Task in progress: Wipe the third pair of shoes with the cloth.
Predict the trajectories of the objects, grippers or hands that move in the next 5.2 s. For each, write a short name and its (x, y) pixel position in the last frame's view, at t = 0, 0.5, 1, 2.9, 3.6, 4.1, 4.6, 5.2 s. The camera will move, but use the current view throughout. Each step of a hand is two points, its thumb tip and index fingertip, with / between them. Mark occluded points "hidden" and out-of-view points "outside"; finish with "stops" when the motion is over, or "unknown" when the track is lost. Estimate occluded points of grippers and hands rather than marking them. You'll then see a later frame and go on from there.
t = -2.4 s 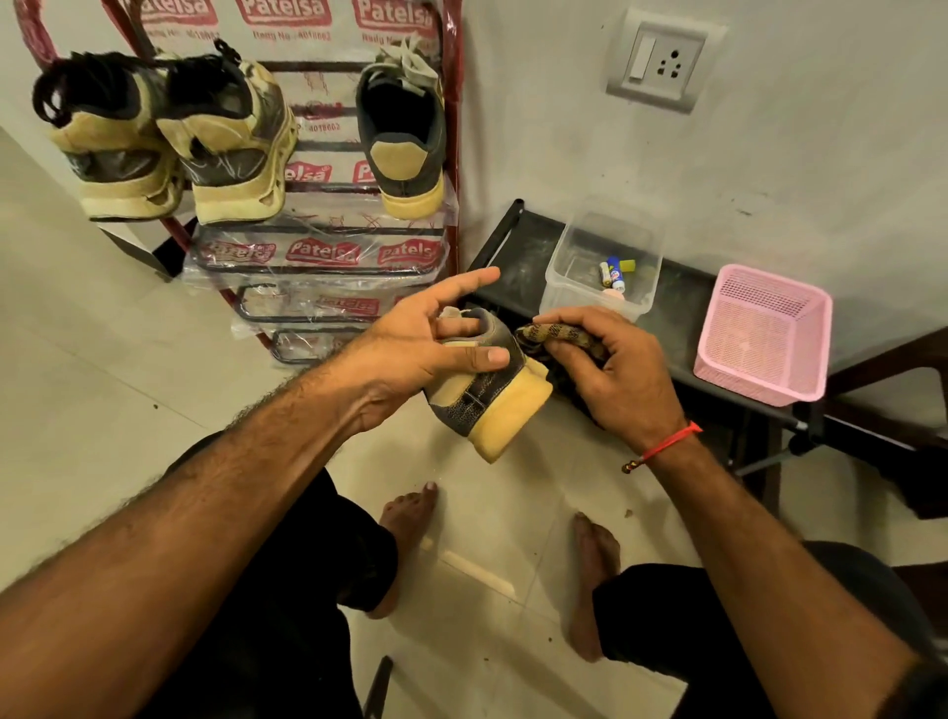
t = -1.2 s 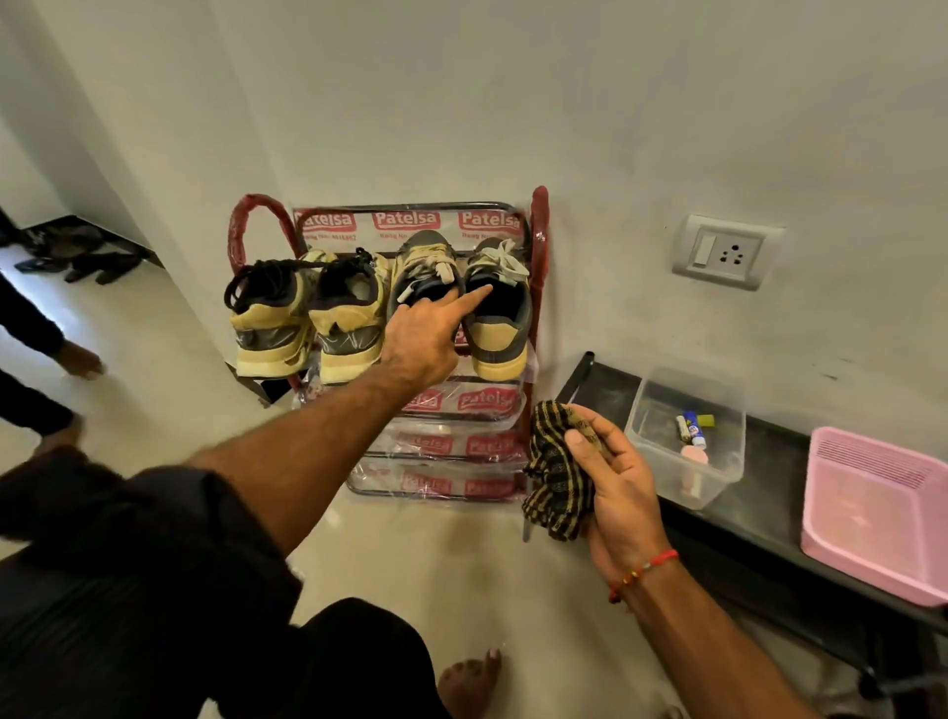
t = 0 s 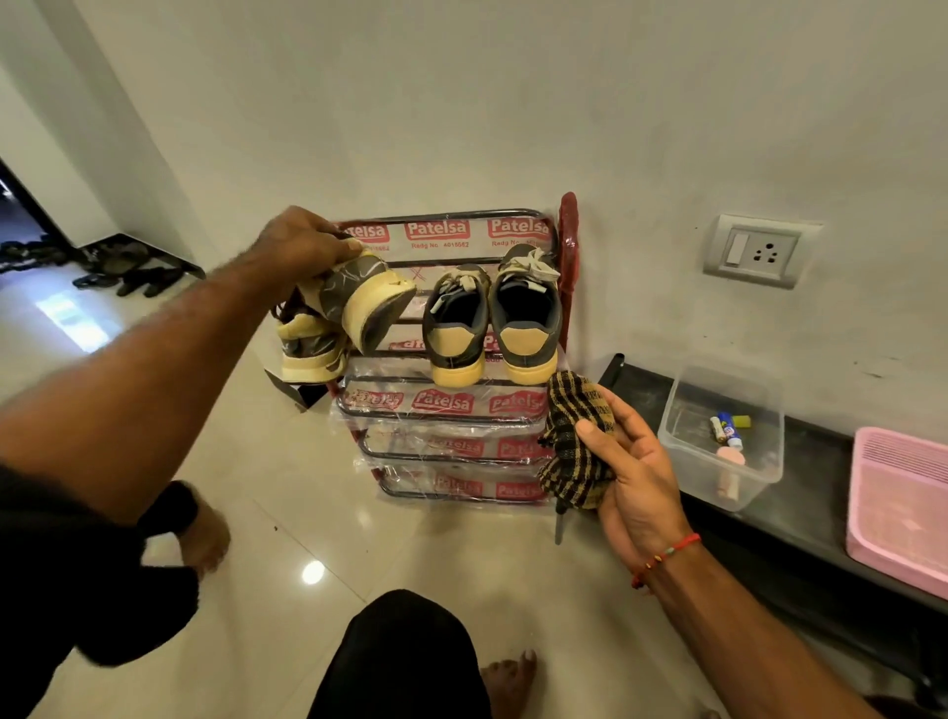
cream and yellow sneaker with black laces: (355, 293) (485, 468) (640, 580) (634, 585) (624, 566) (642, 549) (651, 541) (666, 536)
black and yellow checked cloth: (575, 440) (677, 450) (765, 534) (697, 550) (677, 576) (673, 560) (668, 552) (652, 562)
left hand: (362, 241)/(353, 240) (517, 372)/(506, 388) (660, 520)/(653, 546) (543, 609)/(539, 620) (575, 505)/(586, 567) (599, 438)/(658, 511) (577, 434)/(650, 486) (596, 440)/(674, 503)
right hand: (582, 430)/(590, 392) (682, 454)/(678, 390) (757, 532)/(758, 480) (690, 558)/(673, 522) (687, 570)/(666, 539) (684, 563)/(671, 525) (678, 559)/(668, 520) (672, 564)/(663, 528)

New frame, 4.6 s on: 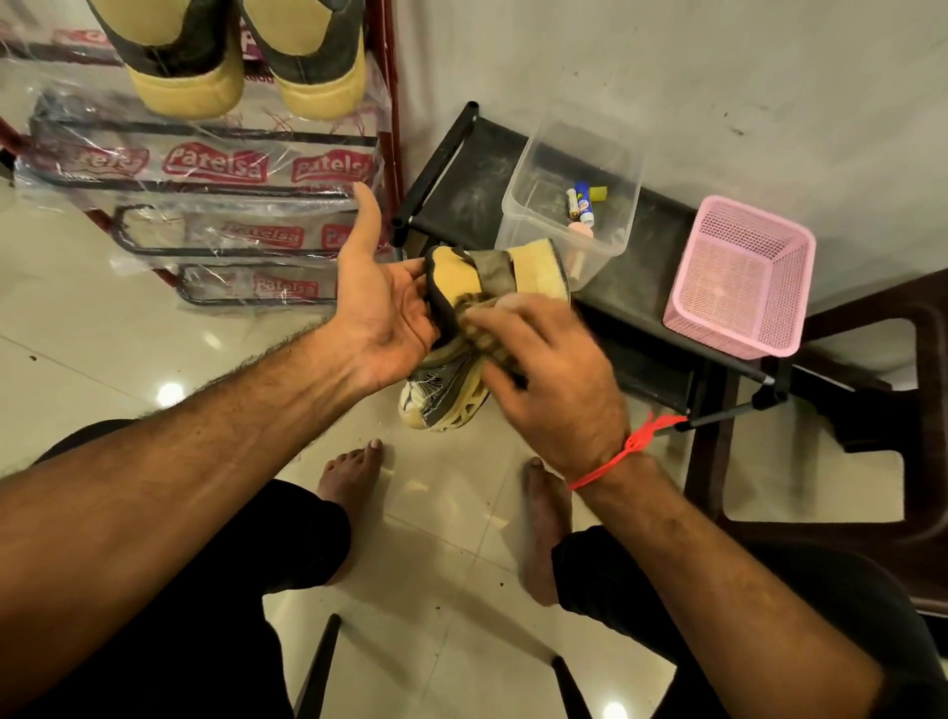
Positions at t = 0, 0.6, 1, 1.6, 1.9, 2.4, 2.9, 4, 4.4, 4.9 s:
cream and yellow sneaker with black laces: (474, 329) (489, 321) (489, 343) (465, 371) (427, 346) (484, 320) (458, 348) (489, 315) (498, 322) (494, 324)
black and yellow checked cloth: (490, 340) (471, 353) (553, 309) (538, 340) (485, 346) (446, 367) (511, 310) (465, 347) (476, 334) (586, 291)
left hand: (377, 189)/(481, 264) (403, 196)/(505, 282) (428, 213)/(510, 306) (471, 309)/(472, 322) (457, 276)/(426, 295) (463, 254)/(457, 293) (458, 249)/(474, 296) (405, 255)/(411, 290) (412, 260)/(405, 304) (417, 267)/(413, 312)
right hand: (501, 346)/(494, 303) (493, 353)/(488, 312) (533, 325)/(522, 285) (532, 337)/(516, 301) (481, 356)/(465, 315) (458, 371)/(447, 326) (510, 318)/(504, 278) (486, 351)/(477, 305) (507, 331)/(500, 284) (585, 298)/(587, 261)

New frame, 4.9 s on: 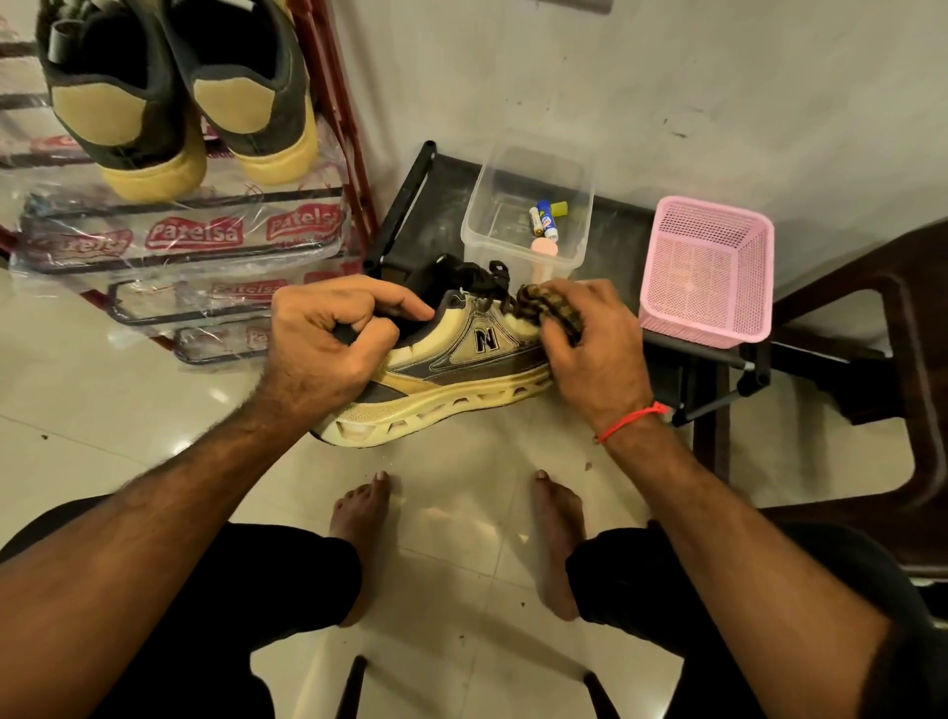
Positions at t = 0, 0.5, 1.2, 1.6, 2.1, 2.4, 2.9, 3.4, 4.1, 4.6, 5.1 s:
cream and yellow sneaker with black laces: (456, 353) (451, 352) (436, 341) (434, 338) (432, 333) (437, 342) (439, 357) (446, 355) (397, 369) (413, 361) (401, 424)
black and yellow checked cloth: (545, 308) (529, 321) (474, 341) (500, 340) (515, 323) (473, 339) (494, 334) (425, 376) (486, 344) (547, 322) (509, 425)
left hand: (377, 310)/(378, 353) (375, 303)/(389, 339) (366, 288)/(385, 321) (348, 288)/(359, 327) (346, 291)/(354, 333) (360, 298)/(365, 334) (363, 304)/(368, 349) (368, 292)/(384, 331) (347, 230)/(398, 302) (377, 242)/(403, 313) (412, 318)/(400, 349)
right hand: (545, 316)/(542, 280) (506, 341)/(498, 300) (476, 350)/(471, 307) (499, 353)/(490, 314) (532, 334)/(524, 299) (471, 355)/(457, 314) (513, 335)/(500, 300) (429, 391)/(409, 347) (487, 358)/(472, 319) (544, 336)/(532, 290) (483, 438)/(448, 383)

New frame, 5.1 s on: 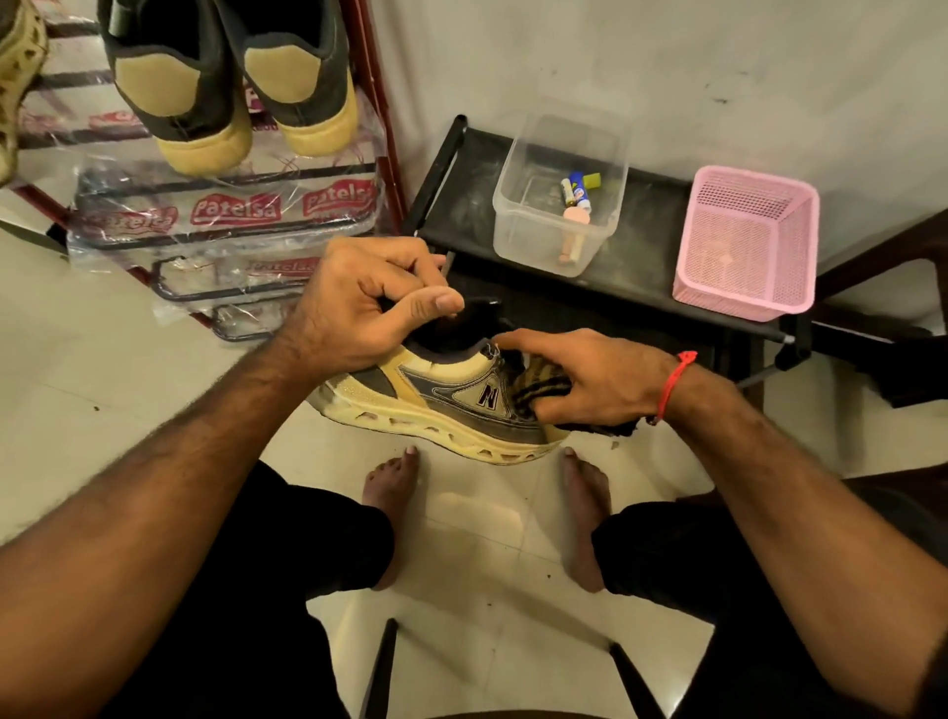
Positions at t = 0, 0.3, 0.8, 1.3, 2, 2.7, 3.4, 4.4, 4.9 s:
cream and yellow sneaker with black laces: (444, 385) (446, 394) (445, 393) (432, 356) (409, 342) (402, 385) (393, 367) (405, 371) (401, 405)
black and yellow checked cloth: (548, 390) (528, 402) (493, 372) (462, 356) (478, 353) (478, 322) (395, 454) (465, 383) (430, 388)
left hand: (461, 277)/(445, 312) (457, 272)/(427, 288) (390, 275)/(369, 309) (379, 268)/(402, 280) (360, 247)/(348, 262) (397, 267)/(391, 288) (384, 268)/(385, 275) (384, 272)/(380, 275) (410, 291)/(410, 288)
right hand: (522, 402)/(487, 349) (484, 389)/(476, 370) (469, 326)/(455, 284) (454, 366)/(435, 338) (460, 364)/(440, 332) (473, 327)/(457, 287) (403, 457)/(369, 430) (439, 405)/(418, 378) (429, 396)/(408, 365)

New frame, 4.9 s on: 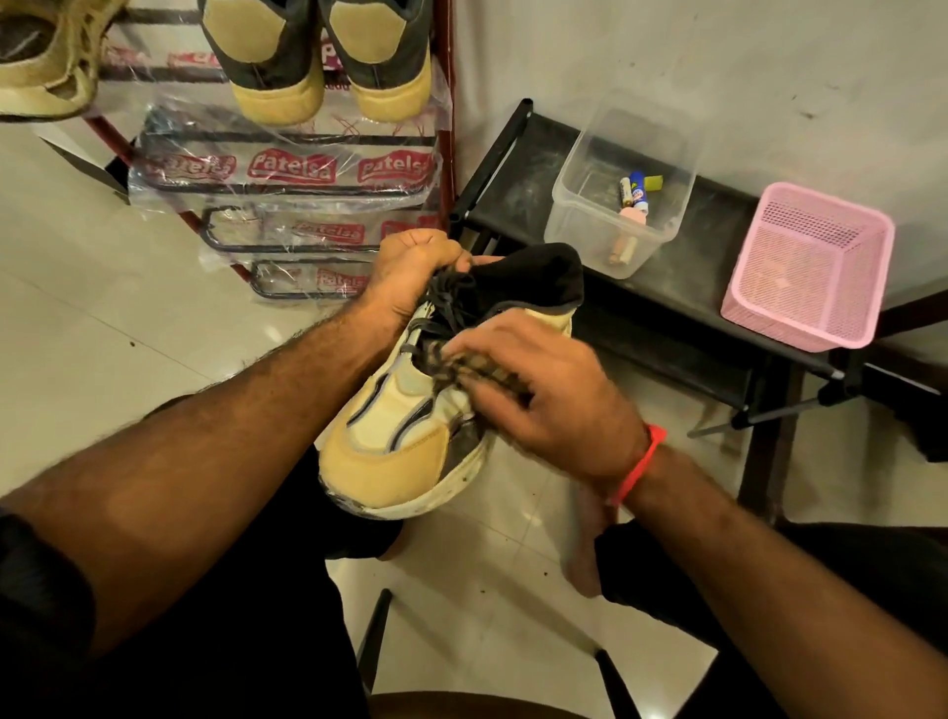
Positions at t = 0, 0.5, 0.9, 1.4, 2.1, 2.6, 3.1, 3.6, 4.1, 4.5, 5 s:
cream and yellow sneaker with black laces: (437, 383) (432, 335) (426, 330) (445, 369) (503, 350) (504, 349) (515, 344) (512, 348) (487, 360) (465, 359) (455, 364)
black and yellow checked cloth: (474, 369) (502, 358) (487, 401) (586, 359) (578, 314) (588, 286) (634, 274) (649, 281) (640, 398) (552, 399) (530, 355)
left hand: (460, 269)/(464, 266) (427, 226)/(431, 245) (419, 217)/(423, 240) (482, 234)/(501, 242) (504, 271)/(478, 316) (514, 269)/(504, 304) (517, 271)/(503, 293) (525, 289)/(518, 299) (502, 308)/(497, 293) (514, 273)/(504, 312) (502, 255)/(469, 328)
right hand: (472, 376)/(455, 343) (506, 348)/(491, 313) (469, 384)/(449, 353) (545, 318)/(543, 311) (553, 310)/(560, 281) (580, 285)/(574, 254) (617, 282)/(609, 251) (640, 278)/(635, 236) (558, 358)/(564, 332) (508, 336)/(513, 314) (522, 352)/(507, 313)

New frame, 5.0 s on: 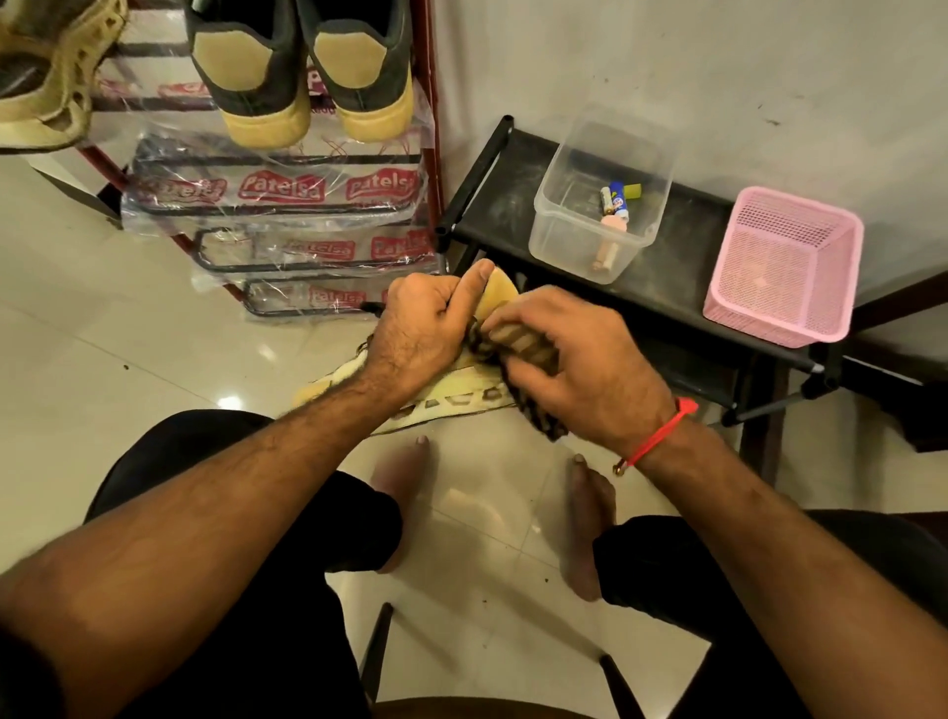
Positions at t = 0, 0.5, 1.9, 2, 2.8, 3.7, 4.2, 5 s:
cream and yellow sneaker with black laces: (444, 371) (465, 358) (467, 369) (462, 341) (511, 295) (508, 320) (470, 361) (480, 339)
black and yellow checked cloth: (515, 359) (576, 339) (510, 335) (487, 405) (529, 324) (594, 310) (492, 320) (551, 298)
left hand: (485, 265)/(457, 335) (483, 257)/(453, 323) (482, 273)/(482, 318) (469, 265)/(474, 302) (506, 278)/(530, 280) (487, 269)/(500, 290) (470, 288)/(442, 303) (461, 276)/(425, 289)
right hand: (508, 357)/(492, 319) (559, 326)/(541, 305) (505, 356)/(482, 322) (483, 403)/(451, 376) (532, 320)/(525, 280) (593, 285)/(588, 263) (517, 336)/(481, 308) (574, 315)/(537, 289)

